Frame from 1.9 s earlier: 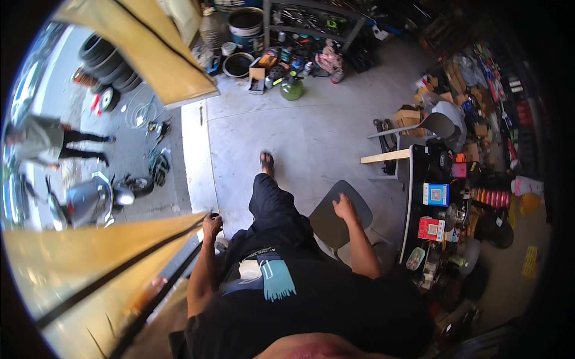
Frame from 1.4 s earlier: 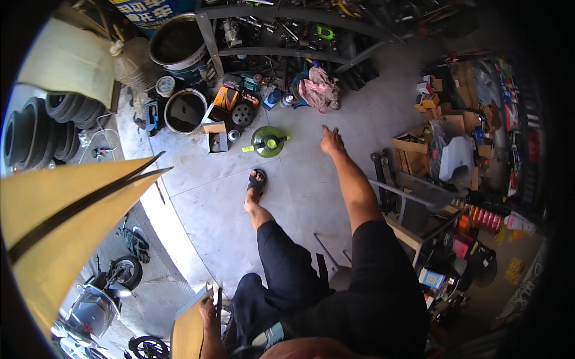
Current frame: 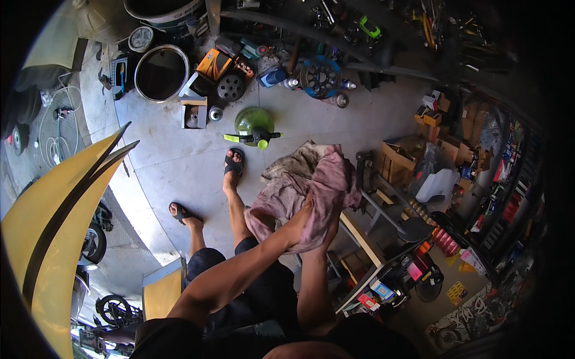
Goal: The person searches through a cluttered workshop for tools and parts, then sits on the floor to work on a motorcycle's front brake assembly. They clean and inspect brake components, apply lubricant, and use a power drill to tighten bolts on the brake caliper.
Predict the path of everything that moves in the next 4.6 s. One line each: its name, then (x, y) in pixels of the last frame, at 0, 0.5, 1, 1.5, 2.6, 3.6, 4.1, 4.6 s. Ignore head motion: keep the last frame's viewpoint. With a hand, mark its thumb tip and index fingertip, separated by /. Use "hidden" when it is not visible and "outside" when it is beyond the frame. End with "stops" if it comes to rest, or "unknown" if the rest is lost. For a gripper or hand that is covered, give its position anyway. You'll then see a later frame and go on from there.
pink stained rag: (304, 190) (293, 201) (299, 208) (310, 179) (319, 77) (319, 77) hidden hidden
blue spray can with red straw: (347, 84) (347, 84) (347, 84) (347, 84) (349, 89) (209, 337) (118, 329) (66, 271)
left hand: (333, 222)/(333, 200) (320, 243)/(319, 213) (302, 186)/(296, 175) (322, 188)/(322, 169) (323, 237)/(321, 235) (241, 321)/(207, 309) (136, 326)/(128, 312) (105, 253)/(108, 252)
right hand: (319, 209)/(329, 197) (313, 201)/(304, 185) (300, 232)/(298, 212) (330, 182)/(339, 167) (347, 93)/(340, 79) (205, 343)/(193, 320) (89, 317)/(102, 319) (46, 260)/(53, 256)

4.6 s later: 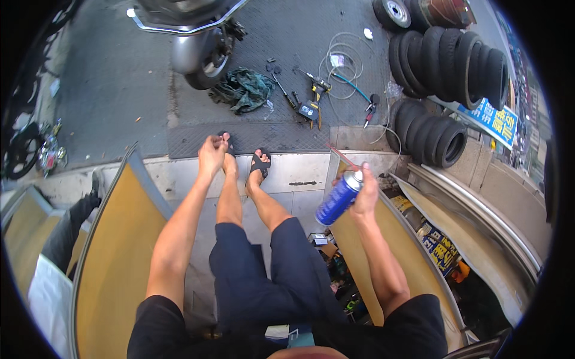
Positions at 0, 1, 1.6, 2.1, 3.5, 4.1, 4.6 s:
blue spray can with red straw: (340, 198) (294, 102) (271, 95) (274, 94) (290, 41) stops
dark brake pad: hidden hidden (265, 65) (265, 65) (265, 65) (255, 63) (250, 82)
left hand: (223, 143)/(216, 140) (266, 70)/(263, 67) (249, 94)/(246, 85) (249, 95)/(247, 87) (214, 98)/(203, 102) (204, 97)/(210, 94) (228, 91)/(232, 89)
right hand: (383, 161)/(360, 163) (301, 87)/(295, 91) (271, 75)/(270, 80) (274, 73)/(273, 77) (290, 33)/(298, 31) (255, 69)/(257, 61) (251, 87)/(250, 78)

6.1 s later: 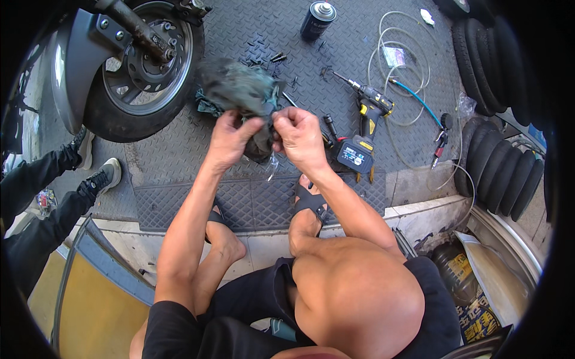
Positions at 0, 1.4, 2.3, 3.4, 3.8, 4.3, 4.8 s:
green patterned rag: (241, 99) (236, 125) (257, 97) (252, 106) (250, 106) (259, 109) (262, 111)
dark brake pad: (272, 126) hidden (305, 91) stops
dark brake pad: hidden (272, 70) (283, 118) (275, 128) (278, 142) (279, 133) (284, 121)
left hand: (256, 112)/(259, 107) (215, 145)/(217, 142) (272, 106)/(274, 109) (256, 103)/(265, 99) (259, 114)/(264, 108) (262, 110)/(270, 108) (271, 130)/(274, 130)
right hand: (275, 114)/(273, 126) (269, 78)/(278, 67) (284, 118)/(277, 122) (274, 135)/(284, 113) (278, 142)/(286, 137) (278, 140)/(283, 132) (290, 131)/(294, 118)

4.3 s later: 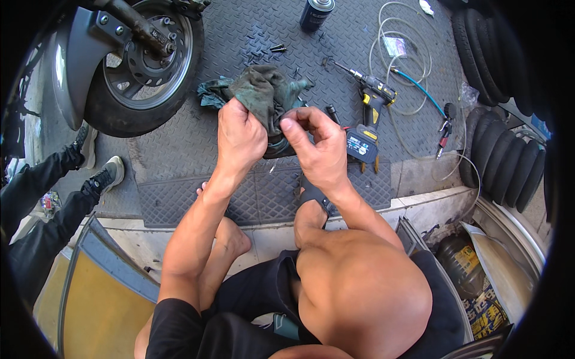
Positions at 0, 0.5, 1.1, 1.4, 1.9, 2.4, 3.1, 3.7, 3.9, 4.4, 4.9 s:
green patterned rag: (261, 97) (263, 98) (249, 104) (240, 114) (275, 135) stops
dark brake pad: (281, 121) (286, 108) (278, 107) (284, 102) (205, 146) (176, 149) (296, 76) (292, 91) (297, 96) (300, 100) (302, 111)
rusty worn brake pad: (328, 62) (328, 62) (328, 62) (328, 62) (328, 62) (330, 56) (338, 83) (342, 98) (355, 105) (346, 104) (347, 121)
left hand: (264, 99)/(272, 96) (273, 118)/(276, 117) (237, 97)/(253, 95) (215, 109)/(204, 100) (204, 141)/(205, 139) (174, 145)/(173, 137) (296, 77)/(289, 60) (288, 90)/(285, 73) (293, 93)/(290, 76) (296, 99)/(293, 82) (295, 112)/(299, 91)
right hand: (280, 128)/(286, 120) (293, 118)/(297, 106) (291, 118)/(289, 110) (297, 116)/(294, 106) (287, 86)/(292, 80) (327, 65)/(332, 58) (334, 87)/(319, 90) (338, 97)/(324, 107) (345, 104)/(331, 113) (334, 107)/(322, 114) (335, 116)/(316, 107)

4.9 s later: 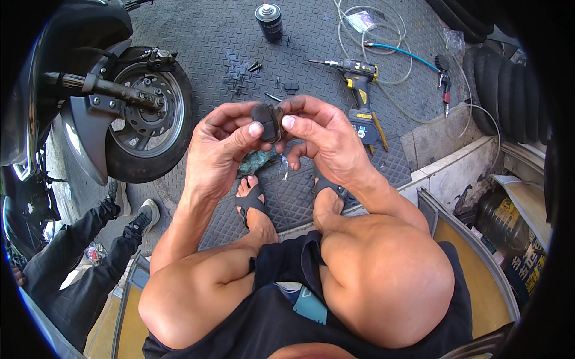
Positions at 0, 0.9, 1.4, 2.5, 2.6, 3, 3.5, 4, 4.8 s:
dark brake pad: (291, 87) (290, 87) (263, 104) (259, 128) (259, 130) (257, 133) (260, 135) (257, 130) (259, 121)
dark brake pad: (263, 122) (234, 132) (241, 127) (247, 134) (249, 134) (248, 137) (250, 137) (250, 137) (253, 125)
rusty worn brake pad: (279, 121) (235, 109) (239, 104) hidden hidden hidden hidden hidden hidden
left hand: (255, 126)/(258, 106) (219, 128)/(238, 120) (237, 128)/(237, 115) (254, 142)/(242, 123) (257, 145)/(245, 124) (250, 144)/(246, 121) (233, 135)/(245, 133) (246, 140)/(249, 123) (235, 125)/(246, 114)
right hand: (290, 116)/(276, 114) (293, 93)/(296, 82) (269, 107)/(270, 106) (267, 136)/(267, 134) (268, 137)/(267, 135) (264, 144)/(263, 128) (264, 139)/(253, 130) (262, 126)/(257, 128) (263, 126)/(264, 118)

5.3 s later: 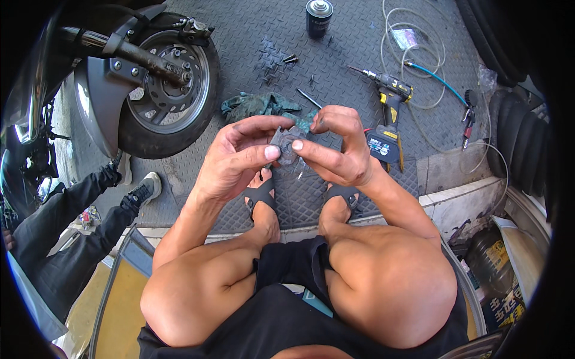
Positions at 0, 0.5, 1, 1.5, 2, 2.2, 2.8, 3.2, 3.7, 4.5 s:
dark brake pad: (288, 146) (286, 127) (295, 97) (329, 94) (263, 49) (217, 36) (205, 43) (207, 46) (203, 47) (200, 52)
brake caliper: (195, 31) (195, 31) (195, 31) (200, 40) (195, 36) (192, 39) (203, 38) (199, 43) (197, 46) (197, 49)
left hand: (275, 151)/(288, 121) (278, 137)/(277, 112) (200, 62)/(209, 57) (177, 52)/(191, 36) (168, 31)/(191, 24) (171, 31)/(186, 27) (182, 36)/(196, 32) (190, 45)/(189, 37) (208, 57)/(188, 40) (203, 66)/(185, 44)
right hand: (301, 152)/(295, 146) (294, 135)/(290, 121) (300, 98)/(293, 96) (336, 97)/(326, 93) (268, 55)/(272, 43) (225, 47)/(231, 27) (215, 41)/(219, 32) (215, 44)/(223, 37) (212, 44)/(220, 45) (203, 54)/(212, 52)

